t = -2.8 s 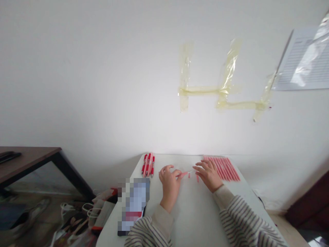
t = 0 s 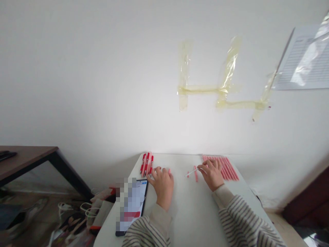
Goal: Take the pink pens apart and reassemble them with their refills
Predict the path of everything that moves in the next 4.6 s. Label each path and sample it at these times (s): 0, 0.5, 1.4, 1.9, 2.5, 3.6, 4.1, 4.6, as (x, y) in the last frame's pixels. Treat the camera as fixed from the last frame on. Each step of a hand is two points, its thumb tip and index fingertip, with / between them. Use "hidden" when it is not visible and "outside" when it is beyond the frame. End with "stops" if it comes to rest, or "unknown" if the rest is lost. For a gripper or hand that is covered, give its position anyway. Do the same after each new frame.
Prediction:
white pen refill: (192, 172) (193, 173) (191, 175) (182, 169) stops
left hand: (168, 173)/(166, 172) (171, 174)/(171, 172) (183, 178)/(185, 178) (177, 176)/(177, 176) (181, 180)/(181, 181) (172, 175)/(172, 173) (168, 173)/(166, 173) (168, 173)/(166, 172)

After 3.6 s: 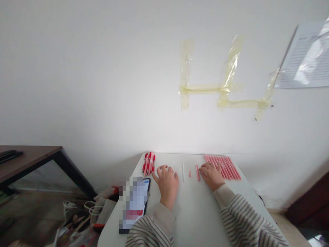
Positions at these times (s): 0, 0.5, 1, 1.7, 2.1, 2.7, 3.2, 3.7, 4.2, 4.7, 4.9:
pink pen front barrel: (171, 170) (171, 170) (172, 170) (184, 172) (188, 175) (188, 173) (188, 172) (189, 172) (186, 169) (175, 168) (174, 168)
left hand: (174, 174)/(174, 173) (170, 172)/(168, 172) (170, 172)/(168, 171) (181, 174)/(182, 173) (189, 176)/(188, 177) (185, 175)/(185, 174) (185, 172)/(186, 170) (184, 172)/(186, 170) (181, 171)/(182, 170) (172, 170)/(172, 171) (171, 172)/(170, 172)
right hand: (201, 171)/(199, 171) (201, 171)/(199, 171) (201, 171)/(198, 171) (197, 171)/(194, 169) (194, 175)/(191, 173) (195, 172)/(193, 171) (194, 173)/(193, 172) (195, 173)/(193, 173) (197, 170)/(194, 170) stops

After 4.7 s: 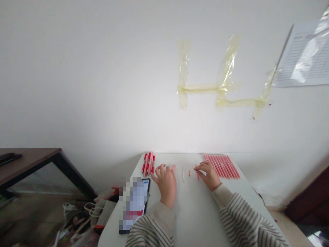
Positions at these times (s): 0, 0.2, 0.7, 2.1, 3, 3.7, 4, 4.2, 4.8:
left hand: (172, 170)/(171, 171) (170, 172)/(169, 172) (171, 174)/(169, 173) (188, 179)/(189, 177) (178, 174)/(180, 174) (177, 175)/(177, 175) (176, 175)/(177, 175) (176, 174)/(177, 174) (169, 170)/(170, 169)

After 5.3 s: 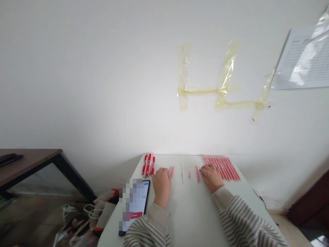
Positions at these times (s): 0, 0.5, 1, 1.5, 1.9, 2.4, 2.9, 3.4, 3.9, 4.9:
white pen refill: (182, 174) (182, 174) (183, 174) (183, 175) (182, 174) (192, 168) (194, 168) (192, 167) (189, 171) (189, 173)
left hand: (166, 174)/(169, 173) (168, 174)/(169, 174) (168, 173)/(169, 174) (169, 174)/(169, 171) (171, 172)/(171, 170) (183, 178)/(182, 175) (181, 177)/(182, 177) (180, 177)/(182, 177) (179, 175)/(181, 174) (180, 174)/(183, 174)
right hand: (201, 172)/(199, 172) (195, 166)/(192, 165) (186, 168)/(181, 168) (185, 168)/(183, 170) (185, 168)/(183, 170) (200, 161)/(197, 163) (203, 165)/(201, 166) (201, 167)/(199, 168) (199, 170)/(197, 170) (197, 171)/(195, 171)

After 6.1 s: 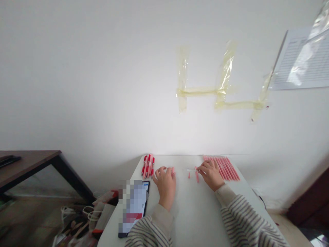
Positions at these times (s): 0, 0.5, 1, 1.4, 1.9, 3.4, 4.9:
white pen refill: (191, 169) (192, 170) (192, 167) (191, 168) (190, 170) (193, 171) (182, 162)
pink pen front barrel: (173, 170) (174, 170) (177, 170) (179, 170) (181, 172) (186, 174) (177, 169)
left hand: (172, 173)/(172, 170) (172, 172)/(171, 174) (173, 174)/(174, 172) (174, 173)/(175, 172) (176, 173)/(177, 172) (182, 175)/(183, 173) (173, 173)/(173, 171)

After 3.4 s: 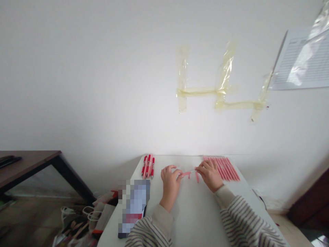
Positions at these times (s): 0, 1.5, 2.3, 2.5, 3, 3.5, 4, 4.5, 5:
white pen refill: (193, 172) (182, 163) (177, 165) stops
pink pen front barrel: (186, 174) (176, 170) stops
left hand: (182, 175)/(183, 174) (173, 173)/(173, 172) (171, 174)/(170, 175) (172, 174)/(170, 174) (176, 175)/(174, 172) (189, 178)/(189, 175) (189, 178)/(190, 176) (185, 177)/(186, 176) (183, 176)/(183, 177)
right hand: (197, 170)/(195, 169) (199, 169)/(196, 164) (200, 171)/(197, 169) (200, 171)/(196, 168) (199, 171)/(196, 169) (198, 171)/(195, 170) (198, 171)/(195, 170) (197, 171)/(194, 171) (194, 176)/(191, 175)

